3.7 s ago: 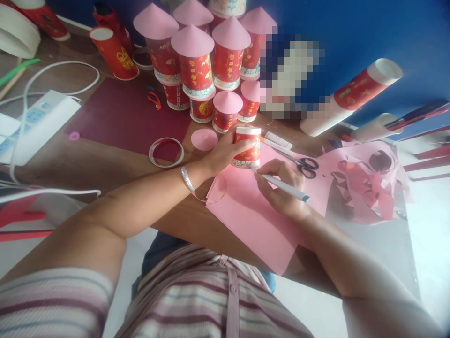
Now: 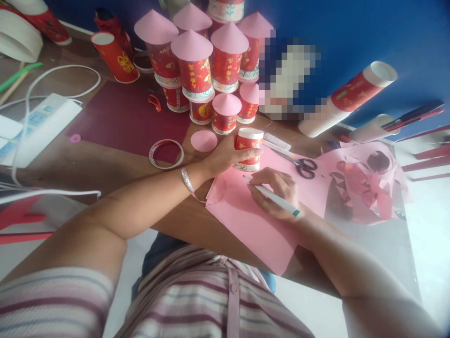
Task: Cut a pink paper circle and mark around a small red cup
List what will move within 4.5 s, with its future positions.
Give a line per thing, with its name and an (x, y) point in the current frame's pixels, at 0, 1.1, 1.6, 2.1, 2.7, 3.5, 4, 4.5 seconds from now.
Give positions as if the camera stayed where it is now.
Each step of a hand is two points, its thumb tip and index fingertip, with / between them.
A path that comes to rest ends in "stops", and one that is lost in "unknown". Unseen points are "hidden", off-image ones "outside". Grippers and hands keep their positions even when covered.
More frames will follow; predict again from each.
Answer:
right hand: (251, 182)/(252, 187) (257, 176)/(259, 180) stops

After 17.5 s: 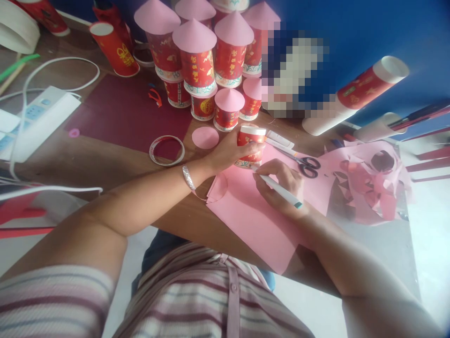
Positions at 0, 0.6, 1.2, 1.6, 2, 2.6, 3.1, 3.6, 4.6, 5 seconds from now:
left hand: (264, 145)/(257, 133) (264, 143)/(258, 137) (264, 143)/(257, 138) (263, 143)/(257, 137) (263, 143)/(256, 136) (264, 143)/(256, 137) (261, 143)/(257, 131) (257, 138)/(255, 129) (262, 144)/(255, 138) (264, 143)/(257, 138)

